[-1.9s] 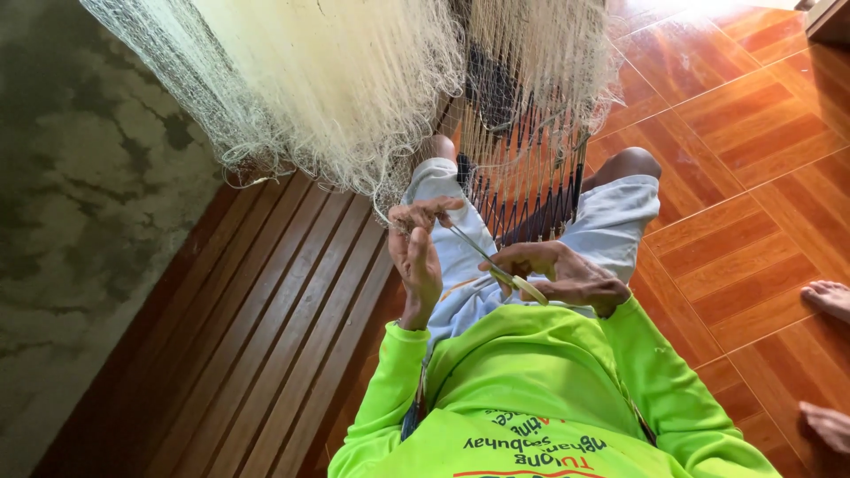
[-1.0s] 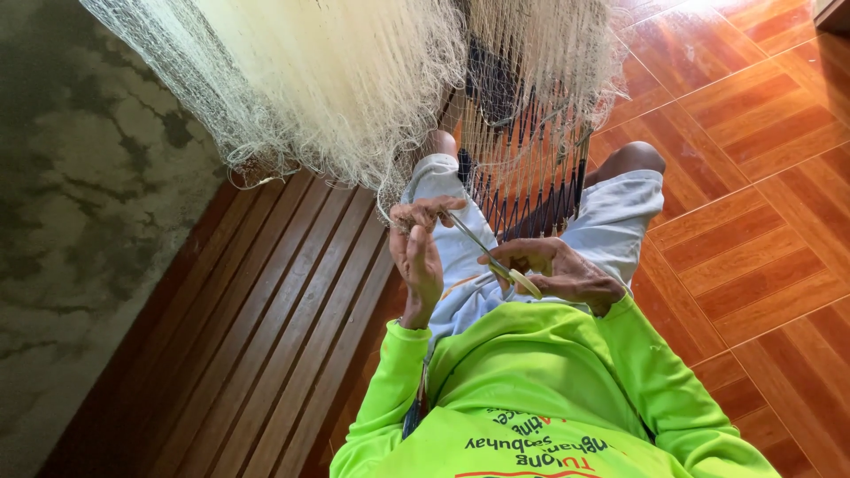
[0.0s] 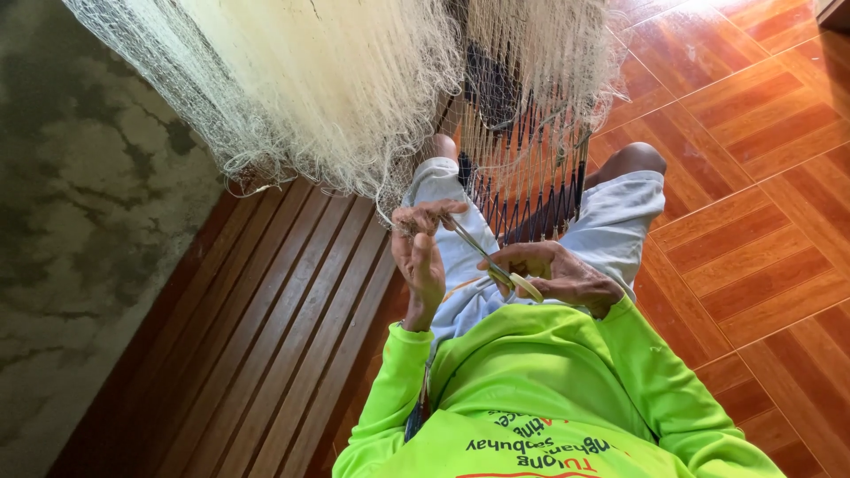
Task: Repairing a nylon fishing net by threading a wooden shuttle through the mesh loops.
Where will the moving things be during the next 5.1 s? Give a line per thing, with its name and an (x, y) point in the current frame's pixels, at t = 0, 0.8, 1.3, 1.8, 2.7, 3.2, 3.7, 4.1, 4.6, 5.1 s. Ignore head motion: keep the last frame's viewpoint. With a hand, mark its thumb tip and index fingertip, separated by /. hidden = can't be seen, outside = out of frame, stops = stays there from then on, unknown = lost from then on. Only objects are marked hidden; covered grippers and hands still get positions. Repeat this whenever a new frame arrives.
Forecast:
left hand: (420, 235)/(431, 228) (417, 236)/(428, 230) (418, 228)/(431, 222) (419, 224)/(432, 220) (430, 221)/(441, 212) stops
right hand: (522, 291)/(486, 268) (518, 289)/(484, 267) (517, 288)/(484, 262) (513, 284)/(488, 260) (520, 290)/(497, 263) (513, 289)/(489, 266) (494, 300)/(476, 270) (491, 299)/(475, 268) (491, 295)/(477, 267) (486, 293)/(473, 263)

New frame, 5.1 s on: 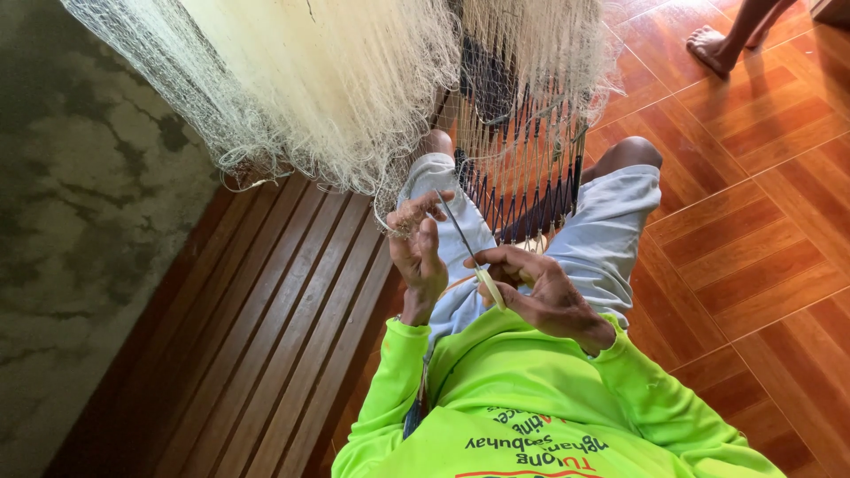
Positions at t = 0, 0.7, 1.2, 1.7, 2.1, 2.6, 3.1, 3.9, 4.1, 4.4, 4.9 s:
scissors with pale yellow handles: (477, 264) (487, 263) (475, 254) (465, 250) (480, 265) stops
wooden netting shuttle: (461, 281) (461, 281) (461, 281) (461, 281) (468, 297) (501, 245) (582, 199) (566, 196) (563, 201) (565, 199) (573, 205)
white nylon fishing net: (332, 81) (330, 82) (330, 74) (342, 99) (340, 94) (333, 87) (339, 80) (337, 76) (332, 78) stops
left hand: (428, 218)/(434, 214) (410, 212)/(422, 203) (396, 209)/(405, 211) (394, 209)/(405, 210) (397, 209)/(404, 211) (389, 203)/(395, 204) (441, 204)/(440, 200) (403, 218)/(421, 208) (387, 219)/(408, 207) (372, 224)/(389, 207) (370, 218)/(380, 220)
right hand: (485, 291)/(472, 262) (500, 293)/(488, 259) (485, 268)/(484, 251) (469, 287)/(467, 277) (466, 297)/(464, 298) (484, 271)/(476, 274) (558, 191)/(532, 189) (547, 193)/(530, 187) (539, 199)/(524, 192) (539, 201)/(526, 194) (543, 205)/(531, 200)

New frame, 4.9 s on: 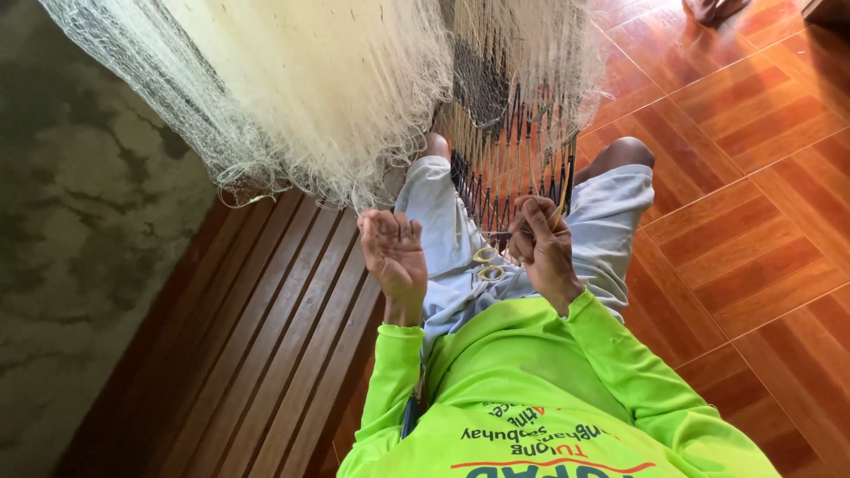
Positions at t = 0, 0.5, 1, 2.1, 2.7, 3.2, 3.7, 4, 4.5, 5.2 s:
scissors with pale yellow handles: (478, 266) (478, 266) (478, 266) (478, 266) (478, 266) (471, 273) (484, 267) (510, 281) (476, 276) (480, 270)
wooden netting shuttle: (559, 202) (560, 205) (554, 209) (544, 207) (487, 257) (468, 277) (497, 271) (545, 281) (508, 272) (510, 264)
left hand: (363, 221)/(373, 222) (379, 213)/(399, 201) (390, 208)/(408, 221) (413, 218)/(406, 224) (414, 225)/(398, 230) (413, 223)/(416, 225) (411, 219)/(396, 230) (421, 217)/(411, 228) (428, 221)/(429, 220) (434, 221)/(434, 218)
right hand: (535, 204)/(522, 199) (532, 207)/(521, 203) (526, 211)/(514, 207) (517, 211)/(504, 207) (479, 254)/(472, 244) (486, 282)/(474, 269) (495, 286)/(481, 261) (535, 308)/(510, 286) (502, 290)/(474, 276) (501, 282)/(479, 267)

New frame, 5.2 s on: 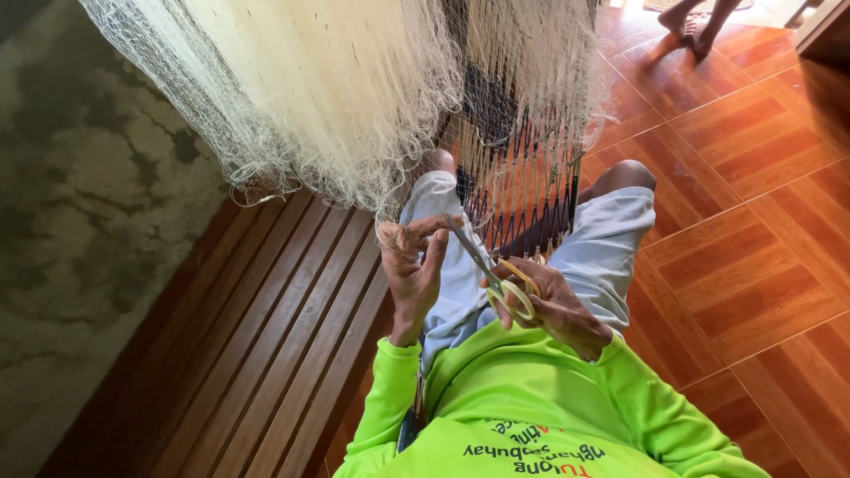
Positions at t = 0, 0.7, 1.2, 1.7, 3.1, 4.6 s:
scissors with pale yellow handles: (493, 280) (491, 278) (489, 282) (487, 279) (479, 268) (475, 295)
wooden netting shuttle: (521, 276) (517, 272) (512, 288) (508, 289) (500, 282) (475, 297)
white nylon fishing net: (337, 92) (339, 94) (335, 101) (336, 101) (328, 105) (317, 100)
left hand: (448, 230)/(448, 227) (447, 231)/(448, 227) (433, 230)/(447, 229) (436, 231)/(445, 230) (440, 227)/(444, 223) (407, 219)/(412, 249)
right hand: (511, 293)/(489, 278) (505, 292)/(487, 276) (501, 305)/(487, 279) (500, 300)/(485, 268) (497, 290)/(484, 264) (485, 302)/(473, 289)

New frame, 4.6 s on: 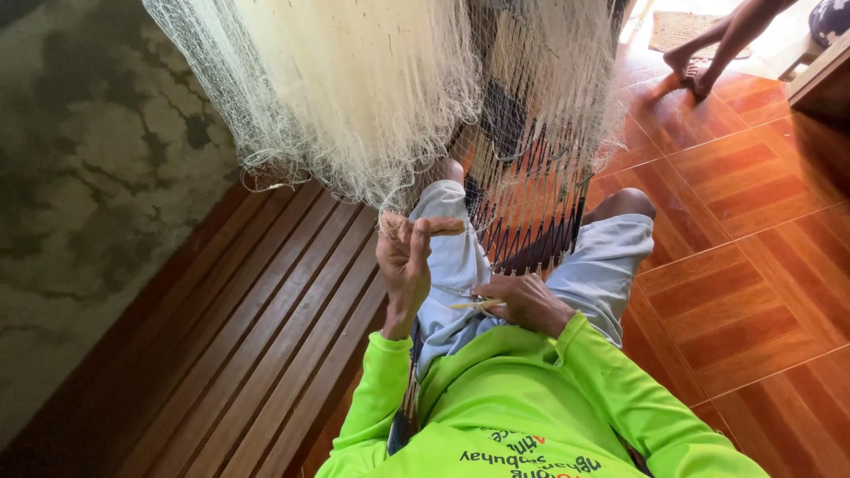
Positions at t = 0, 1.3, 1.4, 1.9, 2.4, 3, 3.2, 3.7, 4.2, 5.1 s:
wooden netting shuttle: (478, 304) (489, 256) (531, 244) (541, 205) (549, 216) stops
left hand: (431, 216)/(432, 245) (422, 217)/(423, 235) (422, 218)/(421, 241) (425, 216)/(431, 239) (426, 219)/(434, 231) (424, 220)/(434, 237) (424, 220)/(436, 236) (430, 221)/(447, 236) (432, 221)/(437, 245) (458, 233)/(451, 252)
right hand: (488, 309)/(476, 295) (483, 275)/(477, 288) (511, 252)/(484, 264) (505, 212)/(483, 191) (516, 216)/(505, 209) stops

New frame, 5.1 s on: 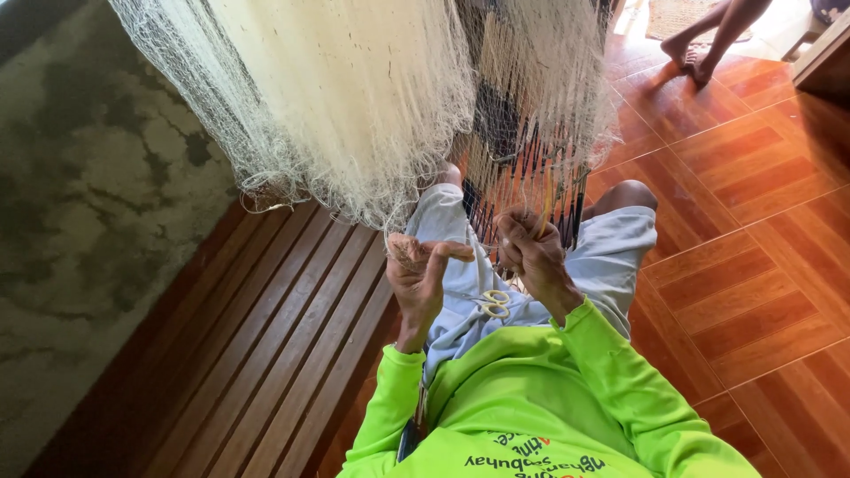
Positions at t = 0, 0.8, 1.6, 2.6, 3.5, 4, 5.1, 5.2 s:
wooden netting shuttle: (546, 212) (545, 212) (538, 209) (542, 218) (492, 258) (472, 241) (466, 222) (466, 222)
white nylon fishing net: (349, 100) (350, 92) (349, 95) (347, 98) (347, 97) (347, 96) (355, 85) (357, 81)
left hand: (450, 241)/(445, 260) (466, 243)/(463, 247) (446, 242)/(457, 254) (432, 240)/(451, 255) (433, 241)/(451, 251) (442, 238)/(449, 252) (403, 224)/(406, 205) (388, 222)/(390, 206)
right hand: (507, 221)/(497, 217) (506, 219)/(497, 215) (502, 221)/(492, 216) (505, 222)/(493, 216) (509, 263)/(503, 263) (498, 246)/(497, 245) (489, 226)/(482, 217) (494, 222)/(486, 214)

